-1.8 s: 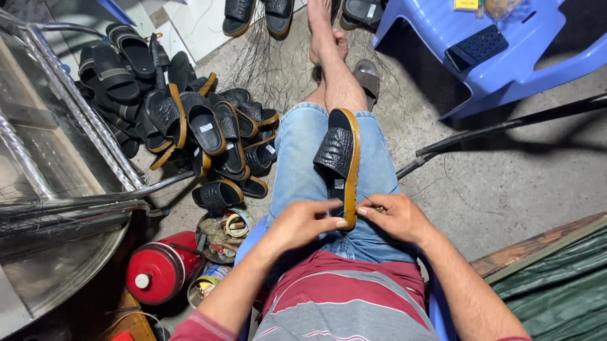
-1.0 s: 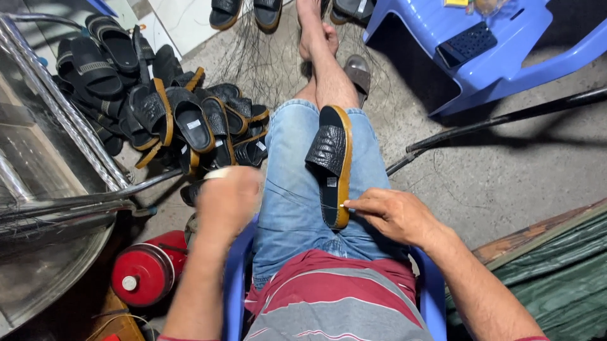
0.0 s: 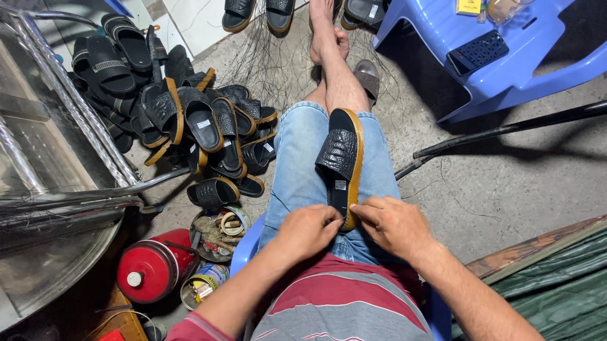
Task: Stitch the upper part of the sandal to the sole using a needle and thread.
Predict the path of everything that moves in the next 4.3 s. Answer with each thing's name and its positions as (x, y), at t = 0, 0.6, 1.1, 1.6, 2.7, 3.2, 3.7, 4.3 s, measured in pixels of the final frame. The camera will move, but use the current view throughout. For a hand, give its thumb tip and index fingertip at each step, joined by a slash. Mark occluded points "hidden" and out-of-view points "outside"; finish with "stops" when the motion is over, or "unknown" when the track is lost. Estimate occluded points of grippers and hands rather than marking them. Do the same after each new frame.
stitching awl with pale handle: hidden hidden (378, 209) (355, 212) (377, 209) (356, 208) hidden hidden
black sewing thread: hidden hidden hidden (332, 207) (351, 209) (293, 199) (285, 201) hidden
left hand: (340, 222)/(340, 221) (342, 217)/(357, 195) (343, 219)/(357, 193) (333, 199)/(332, 187) (335, 212)/(345, 198) (220, 172)/(210, 180) (348, 214)/(345, 212) (333, 223)/(330, 226)
right hand: (362, 218)/(355, 213) (364, 221)/(353, 213) (363, 210)/(363, 212) (340, 215)/(335, 207) (361, 211)/(360, 208) (370, 215)/(359, 208) (372, 216)/(355, 208) (363, 224)/(354, 216)

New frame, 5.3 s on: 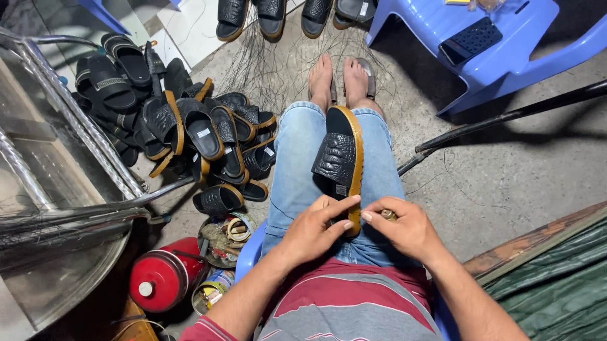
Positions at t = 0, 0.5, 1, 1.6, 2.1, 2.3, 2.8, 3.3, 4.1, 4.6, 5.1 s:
stitching awl with pale handle: (387, 215) (358, 224) (553, 146) (384, 213) (368, 208) (355, 214) hidden hidden hidden (390, 218) (365, 230)
black sewing thread: hidden (333, 215) (386, 205) (356, 212) (296, 202) (298, 204) (286, 212) (284, 215) (282, 217) (380, 205) (336, 222)
left hand: (348, 224)/(358, 197) (328, 208)/(324, 198) (331, 226)/(333, 206) (335, 222)/(342, 211) (207, 169)/(219, 169) (252, 174)/(250, 176) (353, 221)/(354, 217) (358, 218)/(359, 214) (350, 228)/(350, 211) (351, 228)/(361, 202) (333, 222)/(327, 207)
right hand: (367, 219)/(363, 213) (345, 224)/(336, 215) (564, 146)/(556, 125) (366, 213)/(362, 212) (377, 215)/(362, 207) (373, 220)/(360, 215) (375, 226)/(357, 216) (370, 219)/(362, 211) (367, 228)/(357, 219) (367, 221)/(367, 218) (354, 232)/(341, 222)

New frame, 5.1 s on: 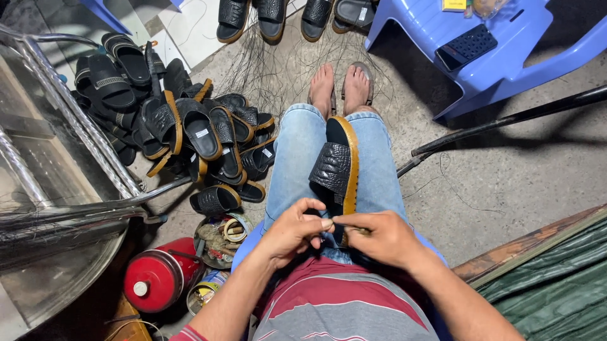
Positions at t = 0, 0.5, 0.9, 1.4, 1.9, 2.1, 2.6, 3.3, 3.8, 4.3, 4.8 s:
stitching awl with pale handle: (360, 230) (529, 164) (383, 215) (379, 224) (357, 217) hidden hidden hidden (385, 218) (373, 223) (537, 175)
black sewing thread: (332, 222) (384, 206) (343, 217) (328, 215) (315, 213) (281, 217) (280, 215) (280, 213) (371, 205) (336, 225) (386, 204)
left hand: (329, 222)/(324, 207) (331, 228)/(338, 220) (287, 230)/(299, 249) (353, 242)/(361, 212) (289, 206)/(292, 201) (345, 230)/(344, 219) (355, 226)/(356, 223) (345, 227)/(346, 205) (349, 230)/(357, 204) (329, 236)/(326, 200) (327, 220)/(332, 216)
right hand: (350, 232)/(337, 222) (523, 153)/(511, 131) (365, 217)/(358, 215) (364, 228)/(362, 227) (369, 223)/(357, 216) (371, 223)/(357, 217) (368, 225)/(361, 219) (363, 223)/(356, 217) (363, 219)/(361, 218) (356, 223)/(345, 220) (559, 138)/(558, 137)

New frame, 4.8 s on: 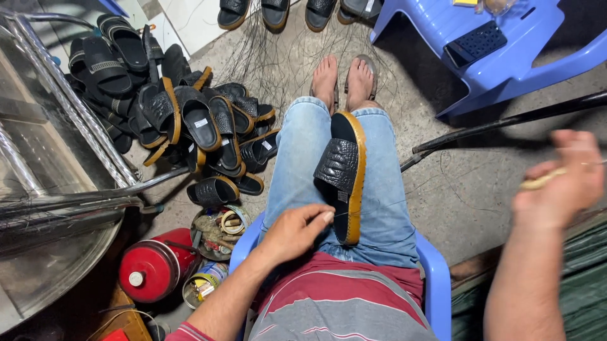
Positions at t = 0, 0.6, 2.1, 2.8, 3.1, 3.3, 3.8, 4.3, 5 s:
stitching awl with pale handle: (544, 178) (387, 212) hidden hidden hidden hidden (394, 216) (387, 219) (571, 197)
black sewing thread: (389, 202) (353, 211) (284, 210) (282, 207) (284, 205) (285, 204) (323, 209) (364, 214) (393, 198)
left hand: (329, 217)/(334, 213) (340, 225)/(340, 198) (362, 218)/(363, 214) (350, 218)/(352, 215) (352, 220)/(358, 217) (343, 208)/(347, 195) (341, 213)/(362, 198) (344, 231)/(347, 196) (332, 207)/(332, 200)
right hand: (569, 141)/(568, 140) (370, 213)/(363, 209) (378, 219)/(366, 213) (370, 219)/(359, 211) (369, 219)/(361, 212) (369, 217)/(361, 210) (377, 220)/(371, 211) (374, 216)/(371, 229) outside

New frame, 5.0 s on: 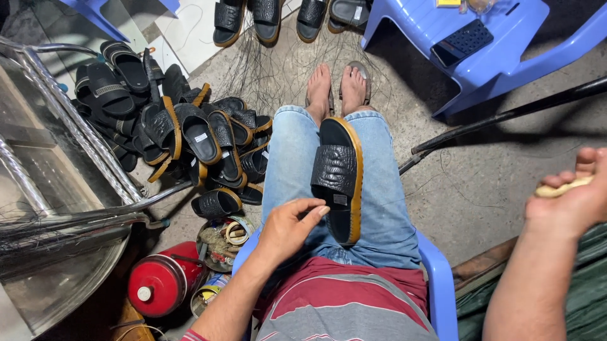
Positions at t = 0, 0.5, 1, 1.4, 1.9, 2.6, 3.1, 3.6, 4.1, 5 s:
stitching awl with pale handle: (565, 187) (381, 210) (379, 217) (362, 213) hidden hidden hidden hidden (360, 210) hidden
black sewing thread: (389, 199) (361, 203) (330, 207) (303, 211) (333, 221) (277, 239) (277, 223) (276, 208) (345, 211) hidden
left hand: (324, 210)/(326, 204) (325, 246)/(334, 253) (333, 225)/(342, 209) (238, 178)/(242, 178) (342, 227)/(343, 213) (354, 218)/(356, 216) (344, 217)/(349, 210) (336, 212)/(342, 203) (334, 216)/(329, 204) (343, 219)/(332, 219)
right hand: (602, 154)/(602, 158) (366, 211)/(363, 207) (363, 223)/(367, 222) (370, 224)/(356, 213) (372, 223)/(357, 215) (375, 223)/(360, 214) (364, 220)/(355, 215) (361, 218)/(352, 211) (375, 222)/(363, 213) (370, 222)/(355, 214)

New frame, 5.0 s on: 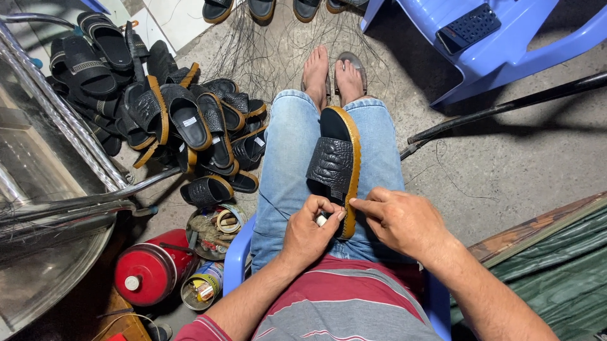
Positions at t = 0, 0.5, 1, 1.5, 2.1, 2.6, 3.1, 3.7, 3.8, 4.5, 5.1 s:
stitching awl with pale handle: hidden hidden (384, 203) (380, 216) (514, 169) (378, 204) (381, 210) (353, 206) (353, 204) hidden hidden
black sewing thread: hidden hidden (368, 203) (361, 207) (381, 190) (365, 199) (348, 208) (297, 198) (325, 204) hidden hidden
left hand: (341, 213)/(330, 212) (331, 206)/(319, 205) (342, 202)/(356, 183) (344, 220)/(351, 188) (317, 198)/(318, 200) (302, 250)/(310, 259) (330, 215)/(337, 202) (248, 187)/(256, 178) (302, 206)/(315, 197) (352, 209)/(353, 205) (337, 206)/(346, 200)
right hand: (369, 217)/(354, 208) (360, 214)/(353, 206) (409, 222)/(386, 206) (362, 216)/(363, 225) (536, 126)/(541, 136) (359, 203)/(358, 199) (365, 212)/(366, 210) (369, 215)/(353, 206) (370, 213)/(353, 205) (367, 208)/(358, 200) (360, 211)/(352, 203)

